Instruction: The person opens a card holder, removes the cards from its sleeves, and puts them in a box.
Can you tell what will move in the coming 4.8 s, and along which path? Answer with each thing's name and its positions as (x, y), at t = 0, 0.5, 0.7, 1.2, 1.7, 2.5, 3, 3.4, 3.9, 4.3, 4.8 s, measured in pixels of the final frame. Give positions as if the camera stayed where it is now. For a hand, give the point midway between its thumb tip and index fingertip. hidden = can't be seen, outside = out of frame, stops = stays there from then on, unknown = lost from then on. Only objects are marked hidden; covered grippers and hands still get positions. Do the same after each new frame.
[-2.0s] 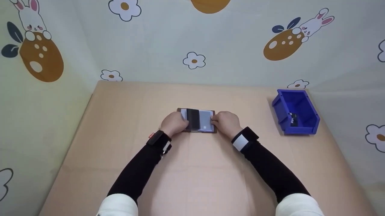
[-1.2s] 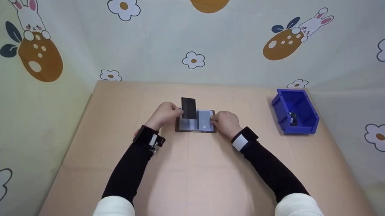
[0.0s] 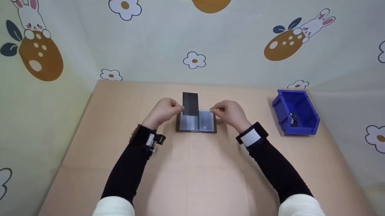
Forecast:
black card: (191, 104) (197, 107) (197, 108) (198, 110) (216, 106) (281, 103) (304, 109) (300, 113) (294, 118) stops
left hand: (178, 113) (183, 115) (183, 116) (184, 117) (175, 121) (175, 126) stops
right hand: (209, 113) (203, 111) (202, 111) (203, 111) (222, 107) (288, 105) (311, 110) (310, 110) (304, 105) (283, 102) (253, 105)

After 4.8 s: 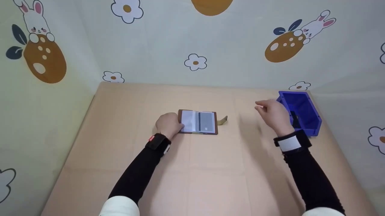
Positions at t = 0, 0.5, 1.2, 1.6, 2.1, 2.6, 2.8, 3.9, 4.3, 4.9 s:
left hand: (177, 128) (177, 128) (177, 128) (177, 128) (177, 128) (177, 128) (177, 128) (182, 123) (192, 129) (192, 128)
right hand: (254, 107) (224, 119) (212, 126) (210, 127) (208, 127) (204, 127) (203, 127) (201, 126) (201, 127) (204, 129)

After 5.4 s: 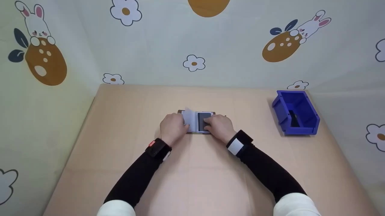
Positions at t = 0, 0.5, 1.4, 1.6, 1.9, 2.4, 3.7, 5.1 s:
left hand: (182, 128) (176, 129) (175, 127) (175, 127) (175, 128) (175, 128) (175, 128) (192, 128)

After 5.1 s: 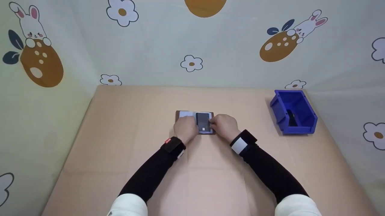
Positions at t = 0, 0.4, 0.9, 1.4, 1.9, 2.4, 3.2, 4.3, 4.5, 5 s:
black card with chip: (203, 122) (203, 122) (203, 122) (202, 121) (196, 121) (192, 120) (188, 107) (190, 104) (192, 106) (197, 109)
left hand: (191, 128) (192, 130) (191, 131) (191, 130) (184, 129) (178, 127) (174, 116) (174, 115) (177, 116) (183, 119)
right hand: (207, 126) (207, 126) (207, 126) (207, 127) (207, 126) (207, 126) (207, 126) (209, 115) (208, 112) (203, 112)

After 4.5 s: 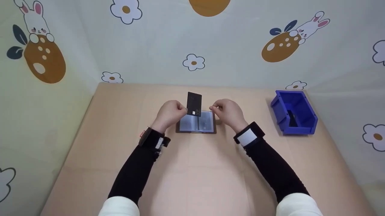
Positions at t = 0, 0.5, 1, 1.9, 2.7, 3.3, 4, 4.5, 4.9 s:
black card with chip: (194, 104) (199, 108) (201, 108) (237, 101) (287, 101) (302, 110) (293, 118) stops
left hand: (178, 114) (184, 117) (186, 118) (176, 126) (177, 127) stops
right hand: (209, 111) (205, 110) (205, 112) (244, 105) (293, 106) (309, 113) (295, 109) (261, 108) (235, 114)

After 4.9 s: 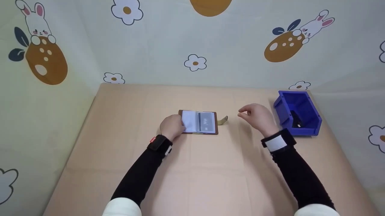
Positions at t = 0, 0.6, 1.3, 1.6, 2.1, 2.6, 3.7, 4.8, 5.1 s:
left hand: (179, 130) (179, 130) (179, 130) (179, 131) (179, 131) (178, 130) (178, 130) (191, 129) (191, 129)
right hand: (237, 115) (216, 124) (210, 126) (210, 126) (208, 126) (204, 126) stops

